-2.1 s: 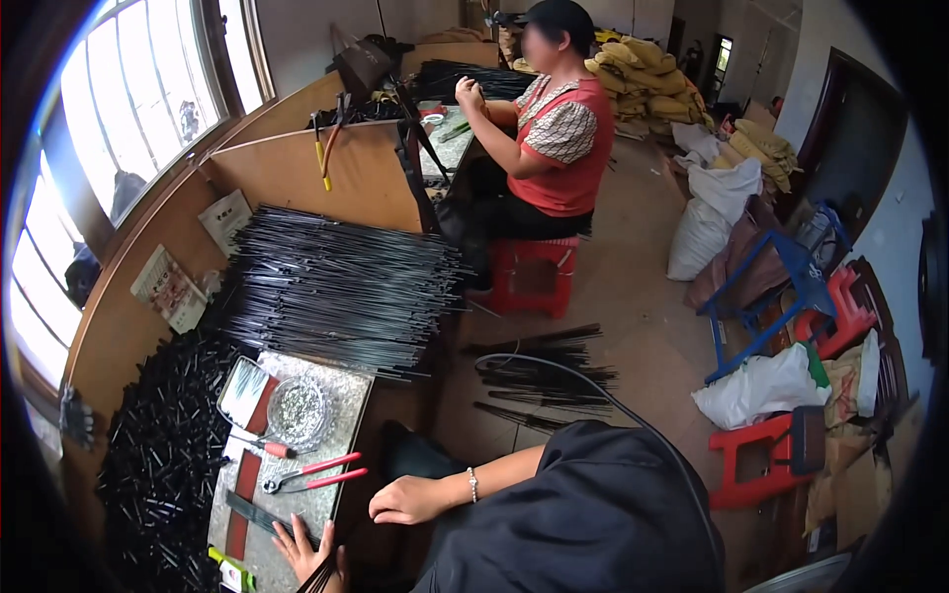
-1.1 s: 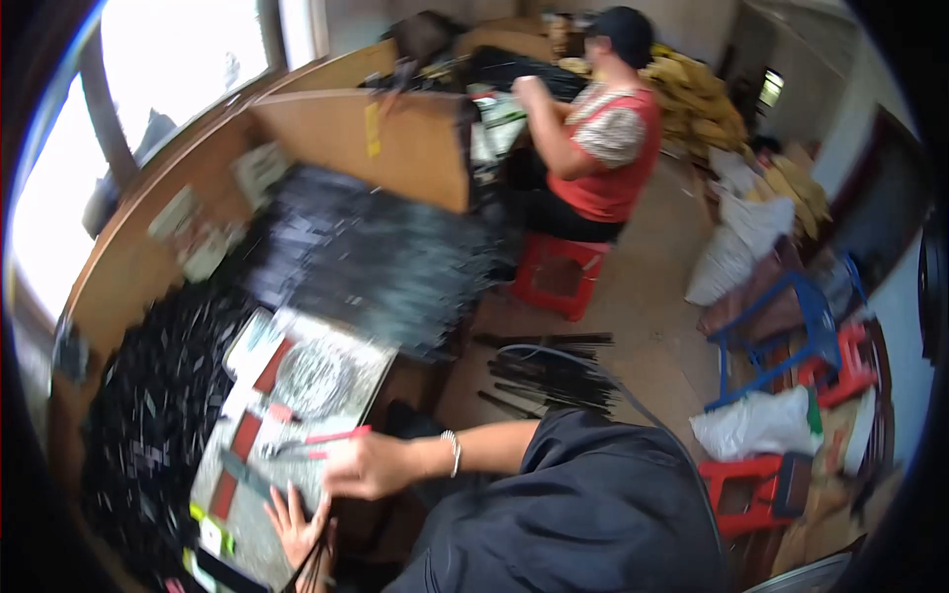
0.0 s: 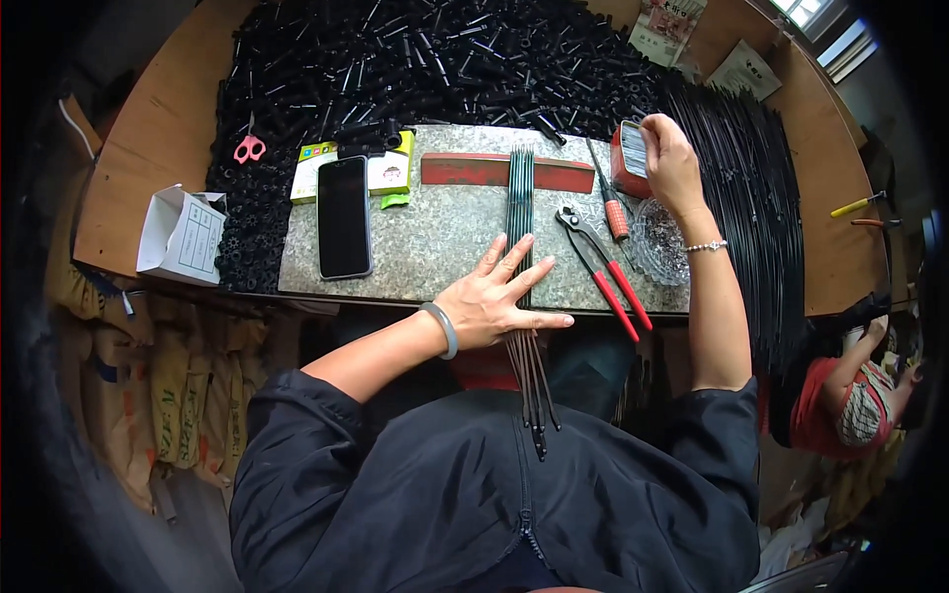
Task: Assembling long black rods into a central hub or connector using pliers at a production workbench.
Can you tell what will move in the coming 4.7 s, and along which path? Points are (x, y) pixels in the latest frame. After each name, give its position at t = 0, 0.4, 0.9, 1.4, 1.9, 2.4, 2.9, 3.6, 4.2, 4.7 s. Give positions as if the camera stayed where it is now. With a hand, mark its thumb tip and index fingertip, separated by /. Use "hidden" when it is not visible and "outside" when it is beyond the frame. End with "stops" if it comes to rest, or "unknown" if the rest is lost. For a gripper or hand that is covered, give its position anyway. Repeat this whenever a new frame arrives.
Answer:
thin silver wire: hidden (546, 159) (558, 145) (552, 150) (545, 155) (539, 159) (534, 159) (533, 159) stops
right hand: (647, 128)/(648, 126) (554, 155)/(555, 153) (559, 152)/(568, 150) (515, 184)/(527, 197) (527, 181)/(545, 196) (555, 156)/(559, 151) (542, 154)/(548, 153) (538, 158)/(541, 154) stops

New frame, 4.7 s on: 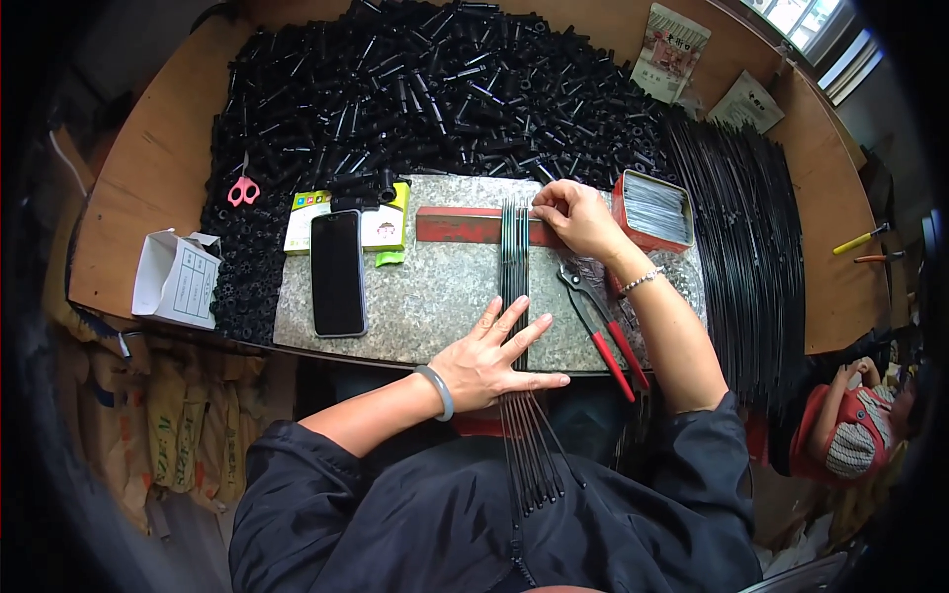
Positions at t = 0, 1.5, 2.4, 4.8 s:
bundle of long black rods: (515, 353) (515, 346) (492, 329) (521, 352)
left hand: (515, 373)/(571, 376) (520, 375)/(571, 374) (500, 372)/(525, 346) (521, 375)/(570, 361)
right hand: (538, 212)/(540, 207) (535, 201)/(524, 199) (615, 196)/(627, 185) (539, 179)/(539, 179)

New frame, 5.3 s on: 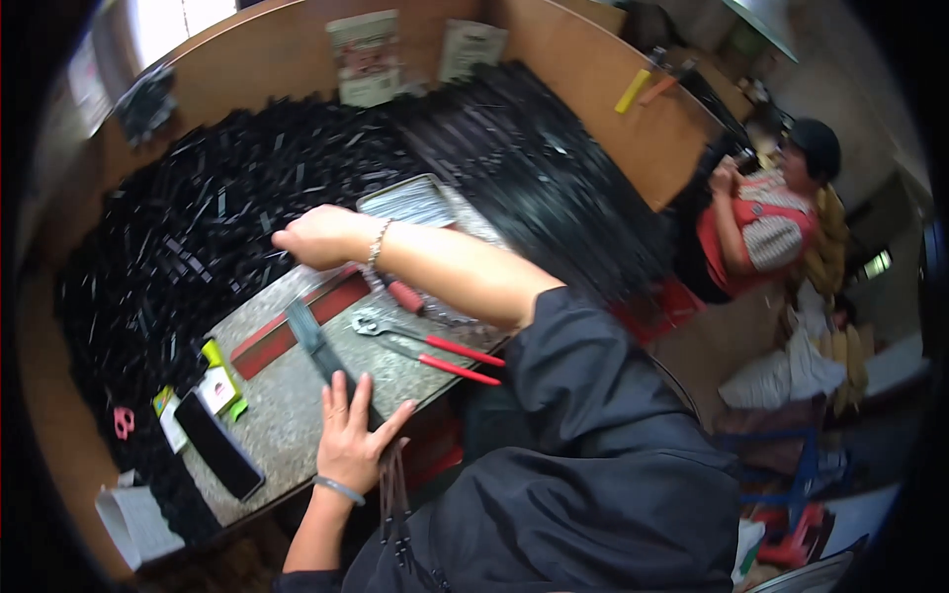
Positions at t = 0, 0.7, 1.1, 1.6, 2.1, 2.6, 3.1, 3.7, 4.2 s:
bundle of long black rods: (360, 411) (376, 414) (377, 415) (378, 416) (378, 415) (378, 414) hidden hidden (380, 417)
thin silver wire: hidden (318, 283) (319, 267) (322, 281) (320, 284) (311, 298) (311, 299) (304, 302) (301, 304)
right hand: (303, 254)/(298, 248) (315, 268)/(323, 266) (317, 257)/(322, 258) (319, 267)/(333, 265) (319, 265)/(333, 265) (317, 266)/(334, 267) (319, 268)/(334, 268) (309, 275)/(323, 274) (308, 279)/(316, 277)

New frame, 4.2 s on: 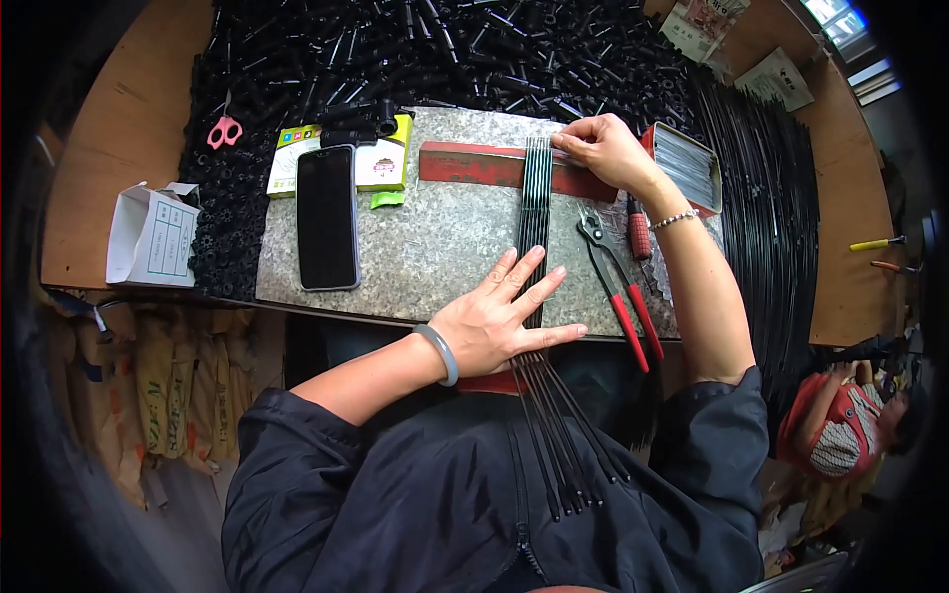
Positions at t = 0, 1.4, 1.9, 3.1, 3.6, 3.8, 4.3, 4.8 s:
bundle of long black rods: (529, 314) (509, 282) (587, 367) (549, 365) (551, 352) (555, 350) (555, 347) (557, 356)
thin silver wire: hidden hidden (674, 432) (630, 431) (642, 447) (638, 445) (645, 438) (617, 441)
left hand: (526, 335)/(588, 329) (509, 321)/(545, 303) (601, 433)/(646, 381) (587, 433)/(631, 395) (581, 421)/(608, 393) (584, 420)/(608, 392) (584, 416)/(612, 390) (594, 430)/(622, 400)
right hand: (554, 140)/(556, 144) (685, 158)/(687, 165) (685, 435)/(706, 445) (646, 443)/(659, 449) (658, 448)/(675, 457) (652, 446)/(670, 454) (659, 440)/(678, 449) (647, 435)/(659, 448)

